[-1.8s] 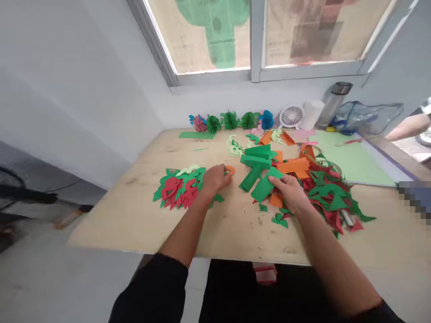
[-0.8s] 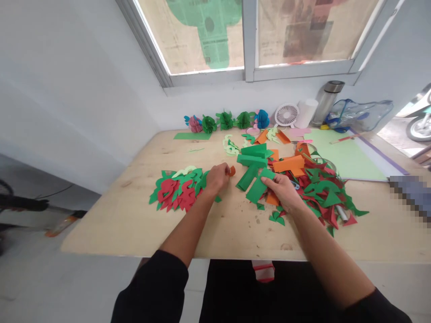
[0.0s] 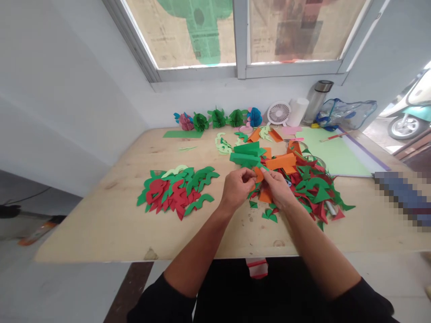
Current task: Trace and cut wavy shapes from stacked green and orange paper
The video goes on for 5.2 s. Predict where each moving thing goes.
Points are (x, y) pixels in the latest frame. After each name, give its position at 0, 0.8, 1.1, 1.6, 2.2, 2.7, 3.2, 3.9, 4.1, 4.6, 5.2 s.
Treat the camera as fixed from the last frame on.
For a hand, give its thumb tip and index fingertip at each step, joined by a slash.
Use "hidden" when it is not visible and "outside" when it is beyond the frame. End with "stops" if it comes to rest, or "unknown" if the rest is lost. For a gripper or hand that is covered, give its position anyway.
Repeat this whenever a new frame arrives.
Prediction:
orange wavy paper template: (259, 174) (265, 166) (257, 173) (249, 170) (248, 169) (253, 178) stops
folded green paper piece: (257, 181) (259, 171) (255, 174) (249, 170) (248, 169) (254, 178) stops
left hand: (254, 180)/(257, 181) (249, 178)/(245, 173) (252, 179)/(246, 181) (247, 166)/(242, 170) (251, 167)/(246, 175) (256, 176)/(251, 182) (249, 172)/(251, 181) (252, 171)/(254, 179) (250, 171)/(253, 180) (250, 173)/(251, 182) (251, 173)/(250, 182)
right hand: (260, 168)/(261, 182) (261, 167)/(264, 178) (260, 168)/(261, 176) (250, 178)/(254, 181) (250, 175)/(254, 183) stops

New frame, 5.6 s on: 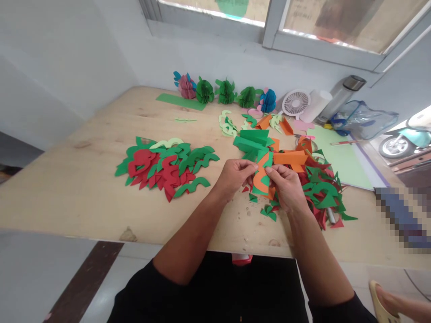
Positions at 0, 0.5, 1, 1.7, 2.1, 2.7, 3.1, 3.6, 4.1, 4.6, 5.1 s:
orange wavy paper template: (261, 173) (269, 169) stops
folded green paper piece: (263, 174) (270, 170) stops
left hand: (260, 167)/(259, 174) (267, 171)/(261, 180) (267, 173)/(260, 182) (270, 174)/(260, 181) (271, 172)/(260, 181) (270, 179)/(263, 184) (268, 174)/(263, 183) stops
right hand: (264, 167)/(267, 175) (271, 164)/(275, 173) (272, 163)/(274, 172) (279, 160)/(277, 175) (274, 163)/(274, 174) stops

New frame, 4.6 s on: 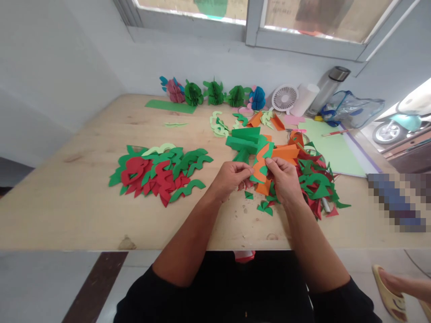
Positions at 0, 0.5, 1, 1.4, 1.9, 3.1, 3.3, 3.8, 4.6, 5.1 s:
orange wavy paper template: (260, 163) (260, 163) (260, 164) (260, 164) (259, 163) (256, 165) (254, 166) (252, 168) stops
folded green paper piece: (262, 163) (262, 163) (262, 164) (262, 164) (260, 163) (258, 165) (256, 166) (255, 167) stops
left hand: (255, 172)/(254, 177) (257, 171)/(255, 178) (259, 170)/(254, 180) (260, 169)/(254, 180) (259, 167)/(254, 177) (257, 165)/(252, 170) (255, 163)/(252, 168) (253, 161)/(250, 170) stops
right hand: (265, 158)/(268, 170) (264, 159)/(267, 169) (264, 160)/(268, 169) (262, 161)/(266, 169) (264, 159)/(265, 170) (258, 164)/(263, 173) (256, 165)/(260, 175) (254, 166)/(259, 176) (260, 162)/(261, 175) (259, 162)/(261, 176)

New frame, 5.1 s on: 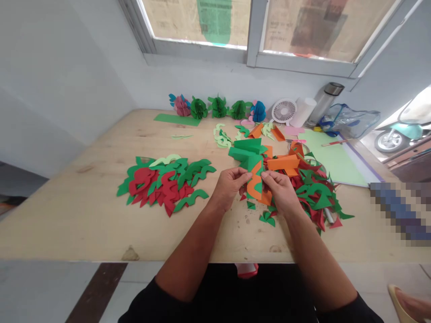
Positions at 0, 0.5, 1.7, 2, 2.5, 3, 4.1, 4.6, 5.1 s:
orange wavy paper template: (255, 181) (254, 178) (251, 168) (257, 170) (257, 170) (252, 168) (252, 169) (256, 164) (254, 167)
folded green paper piece: (255, 179) (254, 177) (248, 168) (254, 170) (254, 171) (249, 169) (250, 169) (247, 167) (252, 171)
left hand: (256, 174)/(250, 180) (254, 172)/(249, 179) (250, 169)/(248, 170) (256, 172)/(254, 170) (254, 173)/(251, 172) (250, 171)/(248, 169) (250, 169)/(248, 170) (247, 165)/(243, 172) (255, 169)/(253, 174)
right hand: (260, 173)/(262, 186) (253, 179)/(260, 186) (260, 173)/(262, 172) (260, 174)/(260, 176) (261, 173)/(261, 177) (261, 177)/(257, 168) (256, 179)/(259, 176) (267, 172)/(266, 175) (264, 172)/(266, 178)

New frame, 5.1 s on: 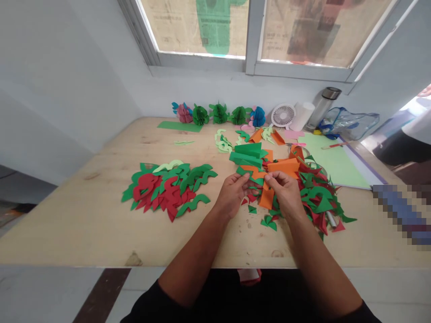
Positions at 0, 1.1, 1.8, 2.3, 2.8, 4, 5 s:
orange wavy paper template: (254, 171) (253, 173) (250, 172) (258, 174) (253, 190) (254, 182) (262, 175)
folded green paper piece: (252, 175) (252, 175) (253, 171) (257, 172) (258, 181) (254, 183) (259, 179)
left hand: (255, 173)/(253, 178) (261, 180)/(257, 183) (255, 173)/(253, 180) (251, 173)/(247, 170) (256, 182)/(255, 178) (259, 177)/(258, 178) (264, 185)/(262, 171)
right hand: (264, 175)/(266, 181) (264, 177)/(266, 182) (263, 175)/(268, 166) (266, 174)/(270, 183) (259, 185)/(263, 192) (261, 175)/(262, 189) (269, 172)/(270, 188)

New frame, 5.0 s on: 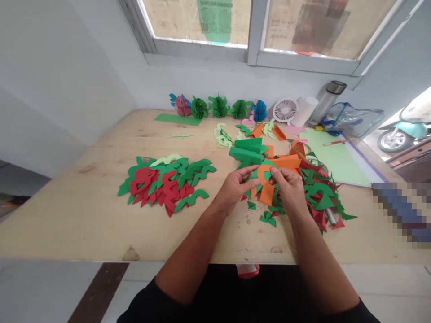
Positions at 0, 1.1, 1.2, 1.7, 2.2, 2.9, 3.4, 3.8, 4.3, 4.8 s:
orange wavy paper template: (263, 171) (265, 168) (266, 168) (258, 175) (255, 178) (254, 178) (254, 178) (253, 180) (254, 178) (257, 176)
folded green paper piece: (260, 175) (263, 171) (264, 171) (257, 178) (253, 181) (253, 181) (253, 181) (252, 181) (253, 181) (256, 181)
left hand: (264, 182)/(263, 167) (262, 186)/(260, 169) (263, 186)/(260, 169) (258, 173)/(259, 174) (259, 174)/(254, 181) (258, 173)/(253, 181) (260, 175)/(254, 181) (260, 175)/(253, 182) (259, 174)/(253, 182) (262, 180)/(259, 183)
right hand: (270, 168)/(271, 184) (277, 165)/(273, 180) (277, 165)/(274, 180) (268, 170)/(268, 185) (263, 172)/(265, 188) (263, 172)/(263, 183) (263, 173)/(264, 183) (263, 173)/(263, 184) stops

